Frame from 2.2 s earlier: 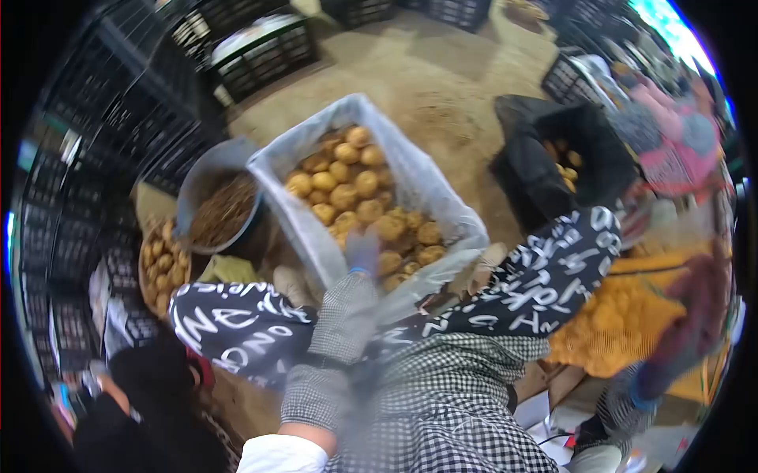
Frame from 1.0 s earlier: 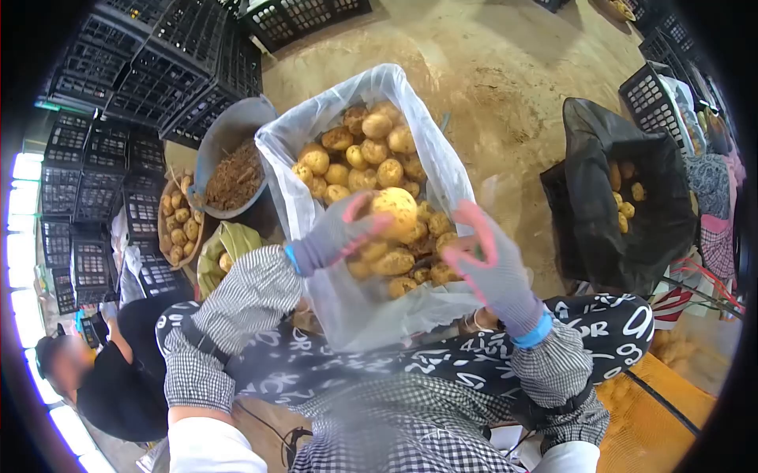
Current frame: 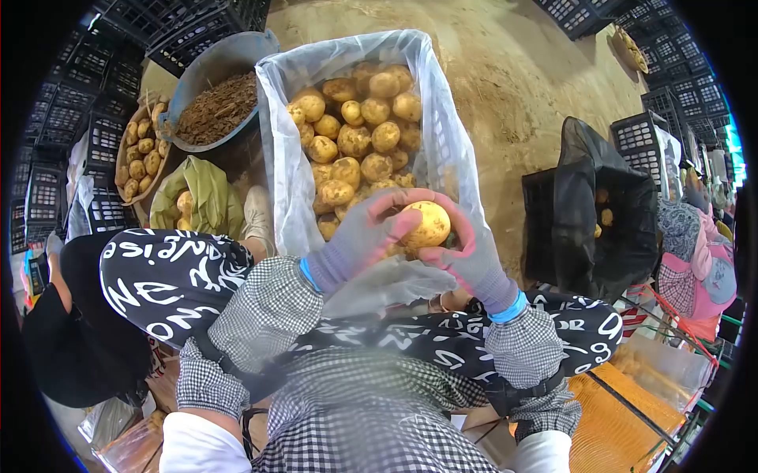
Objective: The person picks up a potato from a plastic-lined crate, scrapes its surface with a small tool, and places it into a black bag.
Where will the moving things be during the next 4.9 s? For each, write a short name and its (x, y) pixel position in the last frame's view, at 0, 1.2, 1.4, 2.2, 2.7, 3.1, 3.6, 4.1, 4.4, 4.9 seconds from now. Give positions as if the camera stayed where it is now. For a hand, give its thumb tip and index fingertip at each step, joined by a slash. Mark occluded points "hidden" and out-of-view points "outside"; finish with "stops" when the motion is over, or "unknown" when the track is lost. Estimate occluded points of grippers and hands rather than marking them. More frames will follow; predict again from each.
small scraper knife with green cord: hidden (602, 198) (605, 198) (471, 174) (460, 175) (452, 176) (451, 172) (458, 175) (453, 171) (559, 201)
round yellow potato: (424, 226) (562, 197) (568, 196) hidden hidden hidden hidden hidden hidden hidden
round yellow potato: (407, 106) (409, 102) (411, 115) (420, 207) (423, 216) (417, 219) (415, 211) (422, 215) (417, 212) (583, 180)
left hand: (409, 203)/(427, 205) (426, 133)/(420, 101) (412, 120)/(418, 93) (426, 242)/(432, 166) (422, 251)/(419, 185) (413, 220)/(413, 181) (417, 242)/(405, 177) (407, 219)/(407, 181) (418, 233)/(411, 178) (397, 201)/(392, 181)
right hand: (421, 254)/(416, 195) (547, 201)/(578, 188) (559, 199)/(590, 189) (441, 239)/(439, 179) (418, 247)/(440, 182) (424, 235)/(428, 187) (403, 237)/(435, 175) (424, 240)/(435, 182) (421, 241)/(434, 179) (569, 184)/(587, 171)

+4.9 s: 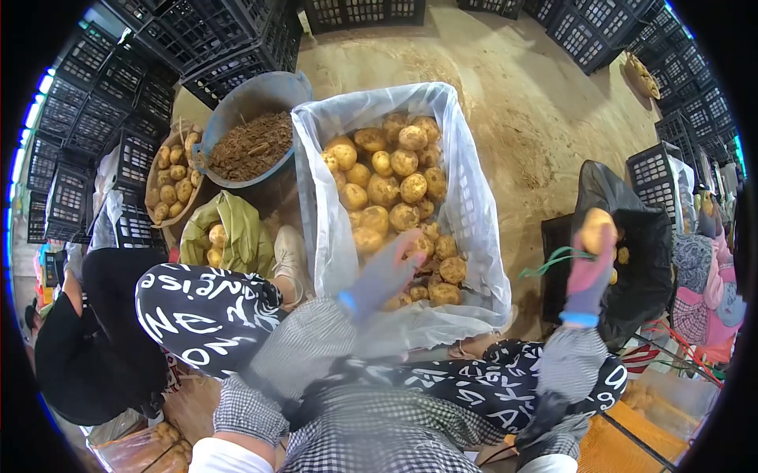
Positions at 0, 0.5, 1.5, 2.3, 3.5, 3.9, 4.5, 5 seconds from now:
small scraper knife with green cord: (573, 253) (602, 277) (470, 239) hidden hidden hidden hidden hidden
large oval yellow potato: (341, 154) (369, 189) (434, 272) (440, 266) (439, 266) (439, 247) (445, 255) (451, 259)
left hand: (425, 257)/(420, 236) (350, 159)/(340, 147) (441, 266)/(445, 249) (442, 269)/(427, 236) (430, 248)/(431, 246) (448, 283)/(442, 216) (446, 295)/(447, 225) (441, 290)/(440, 236)
right hand: (583, 237)/(600, 222) (640, 272)/(634, 247) (435, 310)/(453, 248) (464, 273)/(437, 259) (440, 298)/(463, 245) (468, 281)/(470, 237) (494, 260)/(476, 238) (451, 268)/(445, 245)

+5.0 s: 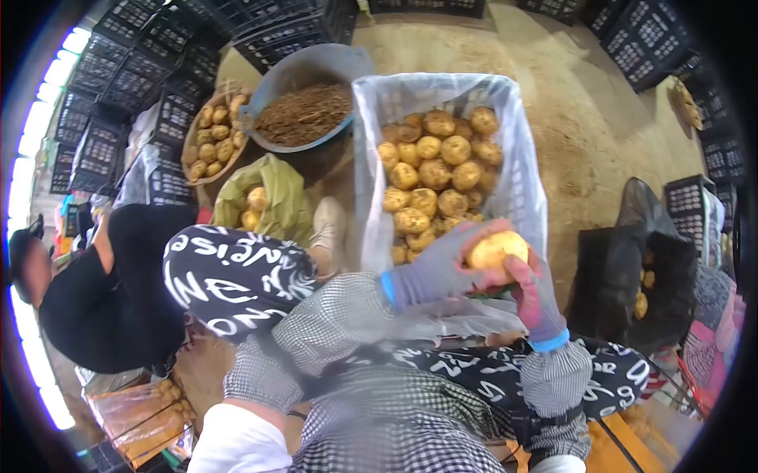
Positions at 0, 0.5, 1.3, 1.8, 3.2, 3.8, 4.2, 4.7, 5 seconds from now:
small scraper knife with green cord: hidden hidden (676, 301) (678, 245) (532, 240) (538, 239) (546, 239) (555, 240) (537, 239)
large oval yellow potato: (497, 252) (697, 334) hidden hidden hidden hidden hidden hidden hidden
smooth yellow potato: (403, 176) (403, 176) (403, 176) hidden (482, 269) (476, 269) (473, 266) (483, 257) (476, 264)
left hand: (499, 279)/(503, 226) (434, 175)/(427, 172) (408, 168)/(411, 141) (412, 190)/(419, 179) (501, 272)/(499, 250) (487, 245)/(498, 250) (491, 255)/(491, 255) (510, 273)/(501, 230) (505, 285)/(504, 239)
right hand: (509, 259)/(503, 236) (701, 362)/(705, 323) (709, 309)/(712, 279) (666, 263)/(665, 240) (501, 290)/(510, 253) (496, 286)/(517, 248) (502, 281)/(507, 249) (503, 283)/(528, 236) (506, 284)/(519, 247)

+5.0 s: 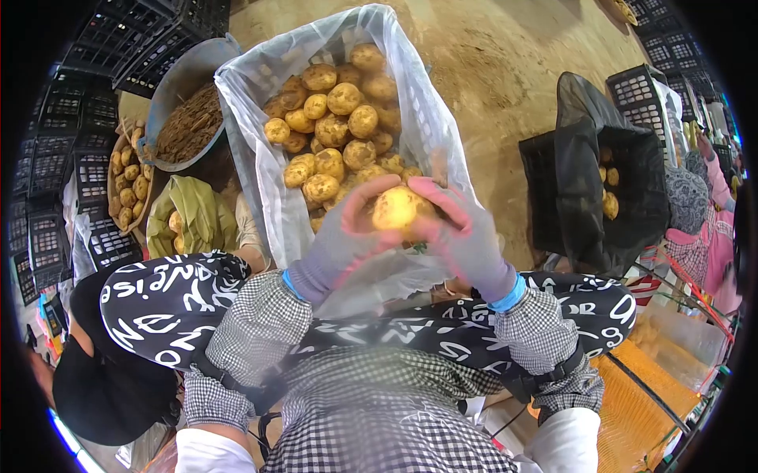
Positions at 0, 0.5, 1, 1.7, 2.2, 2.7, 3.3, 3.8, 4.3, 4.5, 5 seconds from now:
small scraper knife with green cord: (438, 168) (437, 167) (419, 182) (539, 187) (594, 193) hidden hidden hidden hidden hidden (428, 151)
smooth yellow potato: (400, 212) (405, 224) (396, 207) (468, 182) hidden hidden hidden hidden hidden hidden hidden
oblong potato with dirt patches: (376, 231) (376, 231) (376, 231) (376, 231) (366, 222) (408, 223) (392, 220) (389, 211) (394, 218) (390, 209) (362, 209)
left hand: (402, 238)/(396, 181) (409, 252)/(409, 191) (402, 239)/(389, 176) (405, 192)/(404, 182) (378, 253)/(377, 235) (395, 234)/(390, 176) (372, 196)/(386, 192) (368, 199)/(379, 186) (389, 227)/(386, 186) (377, 221)/(383, 183) (383, 230)/(376, 178)
right hand: (412, 233)/(419, 184) (427, 211)/(423, 188) (438, 216)/(427, 177) (469, 190)/(466, 170) (624, 177)/(613, 163) (417, 244)/(410, 191) (417, 216)/(416, 184) (421, 210)/(418, 181) (440, 196)/(428, 184) (447, 184)/(439, 161) (383, 238)/(400, 168)

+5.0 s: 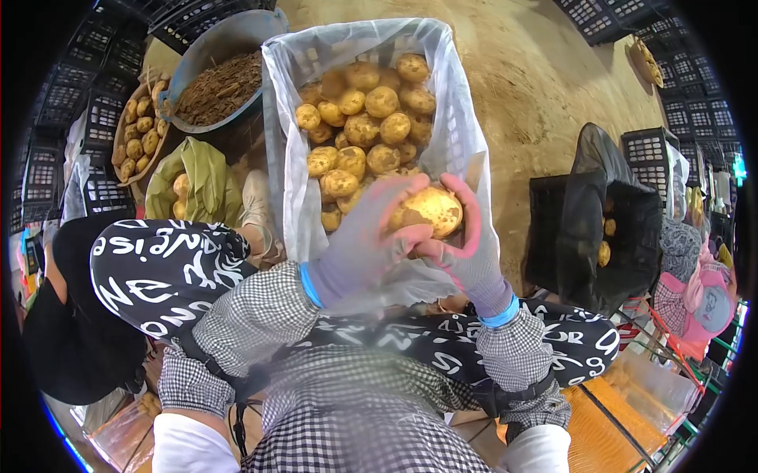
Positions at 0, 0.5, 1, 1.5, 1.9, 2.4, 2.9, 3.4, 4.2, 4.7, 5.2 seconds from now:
small scraper knife with green cord: (474, 173) (457, 162) (459, 160) (462, 157) (463, 163) (464, 169) (414, 196) (460, 186) (449, 192) hidden hidden
oblong potato with dirt patches: (426, 213) (444, 195) (414, 202) (413, 202) (403, 199) (414, 201) (425, 197) (430, 198) (426, 194) (437, 202) (431, 219)
left hand: (425, 237)/(421, 187) (414, 199)/(415, 156) (421, 243)/(424, 173) (423, 247)/(414, 180) (422, 242)/(408, 174) (406, 192)/(411, 187) (412, 209)/(411, 183) (419, 207)/(414, 177) (420, 229)/(404, 172) (417, 239)/(424, 173) (422, 260)/(424, 191)
right hand: (416, 244)/(442, 182) (484, 225)/(448, 182) (442, 237)/(437, 173) (441, 251)/(446, 166) (436, 234)/(438, 169) (467, 200)/(465, 172) (442, 226)/(438, 185) (462, 216)/(467, 177) (448, 227)/(455, 186) (446, 213)/(450, 175) (443, 219)/(448, 194)

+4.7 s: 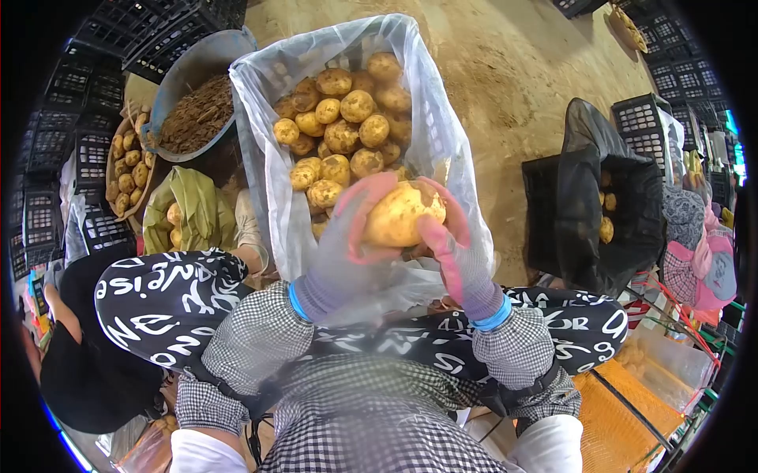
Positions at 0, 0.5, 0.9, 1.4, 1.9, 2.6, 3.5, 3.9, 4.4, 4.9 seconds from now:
small scraper knife with green cord: hidden hidden hidden (419, 200) (419, 198) (421, 195) hidden hidden hidden (443, 187)
oblong potato with dirt patches: (403, 213) (403, 231) (399, 231) (386, 219) (398, 214) (395, 219) (384, 215) (352, 261) (366, 228) (392, 213)
left hand: (398, 247)/(394, 181) (406, 267)/(400, 197) (404, 267)/(400, 199) (390, 255)/(384, 187) (399, 255)/(392, 192) (397, 255)/(394, 191) (387, 241)/(396, 177) (346, 276)/(367, 228) (370, 240)/(385, 194) (399, 248)/(389, 180)
right hand: (421, 219)/(425, 176) (420, 225)/(424, 197) (434, 219)/(430, 190) (436, 230)/(433, 188) (401, 254)/(389, 218) (428, 225)/(427, 194) (427, 230)/(429, 189) (385, 247)/(374, 215) (409, 224)/(415, 172) (448, 223)/(457, 167)

